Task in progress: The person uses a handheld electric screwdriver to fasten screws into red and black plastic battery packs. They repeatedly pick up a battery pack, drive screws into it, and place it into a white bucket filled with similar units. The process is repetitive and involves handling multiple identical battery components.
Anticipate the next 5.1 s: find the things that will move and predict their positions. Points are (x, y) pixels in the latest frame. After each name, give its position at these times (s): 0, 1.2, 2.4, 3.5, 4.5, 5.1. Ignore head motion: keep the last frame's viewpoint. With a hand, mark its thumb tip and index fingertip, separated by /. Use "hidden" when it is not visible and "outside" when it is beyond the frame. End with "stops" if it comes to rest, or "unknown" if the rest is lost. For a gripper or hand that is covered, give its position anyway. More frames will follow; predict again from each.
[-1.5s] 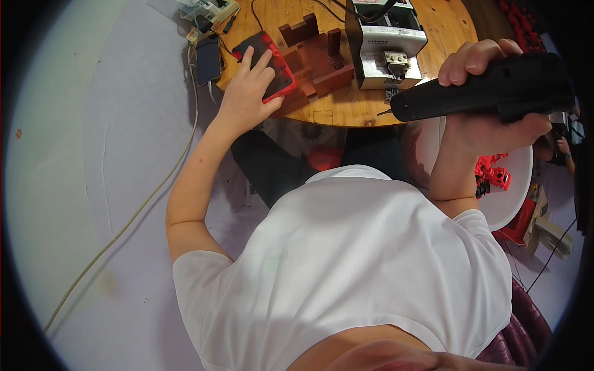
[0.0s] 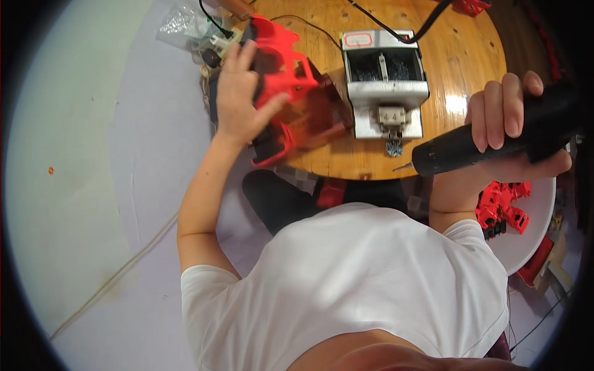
black electric screwdriver: (497, 134) (471, 157) (417, 131) (305, 138) (395, 137) (305, 155)
red and black battery pack: (277, 63) (304, 113) (305, 121) stops
left hand: (286, 94)/(257, 81) (305, 95)/(295, 82) (290, 87)/(278, 59) (293, 92)/(274, 65) (282, 77)/(270, 64) (276, 81)/(263, 68)
right hand: (560, 185)/(533, 78) (537, 195)/(487, 90) (426, 127)/(452, 79) (275, 78)/(298, 41) (415, 113)/(439, 72) (311, 88)/(322, 54)

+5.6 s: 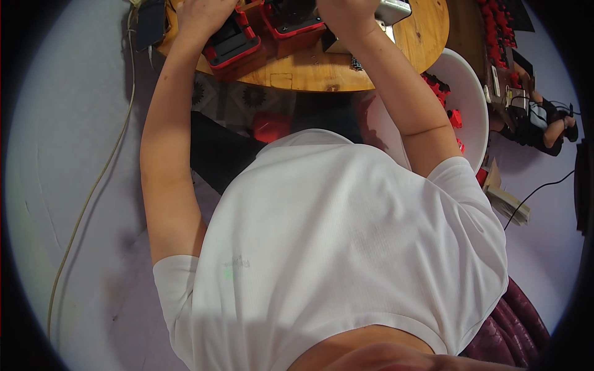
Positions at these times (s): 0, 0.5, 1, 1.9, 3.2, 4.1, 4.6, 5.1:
black electric screwdriver: (302, 9) (360, 12) (395, 27) (246, 19) (391, 28) outside outside outside
right hand: outside outside outside outside outside outside outside (144, 19)/outside

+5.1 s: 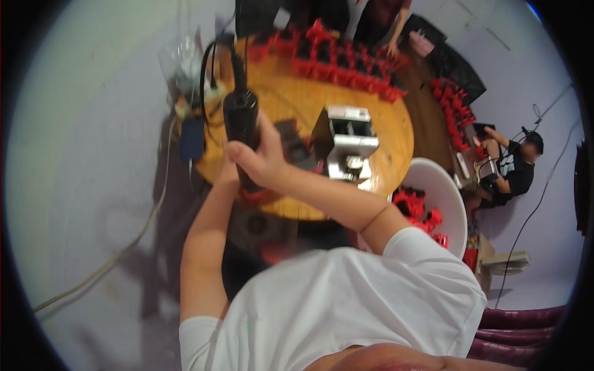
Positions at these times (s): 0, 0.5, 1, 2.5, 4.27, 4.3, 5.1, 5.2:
black electric screwdriver: (244, 134) (288, 127) (288, 144) stops
right hand: (224, 148)/(230, 120) (289, 112)/(280, 103) (296, 112)/(275, 125) stops

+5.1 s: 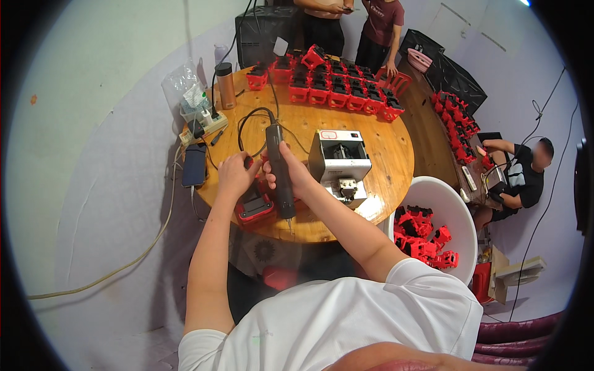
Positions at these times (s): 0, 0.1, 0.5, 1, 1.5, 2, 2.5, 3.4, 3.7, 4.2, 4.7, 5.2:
black electric screwdriver: (279, 172) (280, 171) (279, 172) (280, 172) (280, 172) (280, 172) (282, 170) (386, 169) (368, 175) (361, 176) (353, 176) (293, 130)
left hand: (260, 163)/(248, 160) (260, 163)/(247, 160) (260, 163)/(248, 161) (259, 162)/(248, 159) (259, 162)/(248, 159) (259, 162)/(247, 160) (260, 162)/(248, 160) (252, 153)/(244, 149) (252, 152)/(244, 151) (251, 152)/(244, 152) (254, 157)/(252, 148) (256, 162)/(263, 151)

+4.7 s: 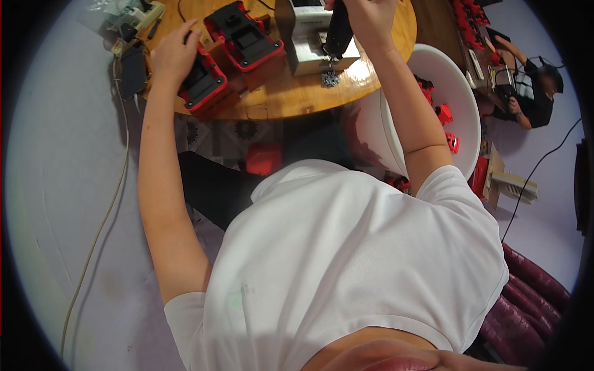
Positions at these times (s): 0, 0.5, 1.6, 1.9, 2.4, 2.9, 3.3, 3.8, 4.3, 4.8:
black electric screwdriver: (341, 25) outside (293, 5) (344, 26) (353, 22) (315, 11) (200, 1) (196, 4) (196, 5) (349, 16)
left hand: (198, 30)/(196, 21) (201, 35)/(210, 19) (202, 33)/(211, 17) (200, 32)/(209, 16) (199, 33)/(207, 17) (199, 33)/(197, 20) (203, 32)/(200, 21) (205, 32)/(202, 20) (205, 32)/(203, 18) (202, 33)/(210, 15)

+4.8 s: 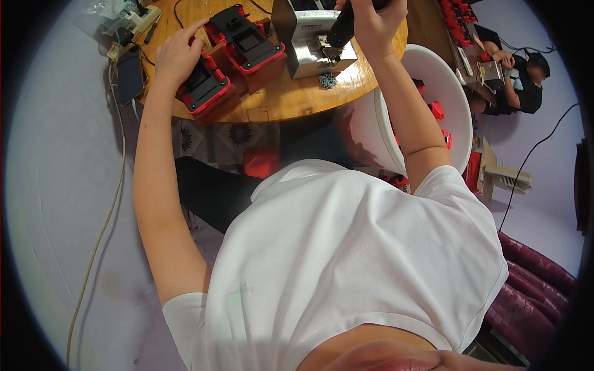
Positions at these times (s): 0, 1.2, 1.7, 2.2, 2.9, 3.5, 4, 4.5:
black electric screwdriver: (348, 20) (172, 10) (170, 12) outside (312, 20) (295, 34) (296, 38) (295, 41)
left hand: (200, 37)/(207, 20) (206, 52)/(174, 44) (207, 53)/(176, 46) (205, 58)/(176, 47) (197, 61)/(175, 52) stops
right hand: outside outside outside outside (287, 15)/outside (269, 49)/(272, 16) (271, 52)/(273, 20) (272, 53)/(276, 23)

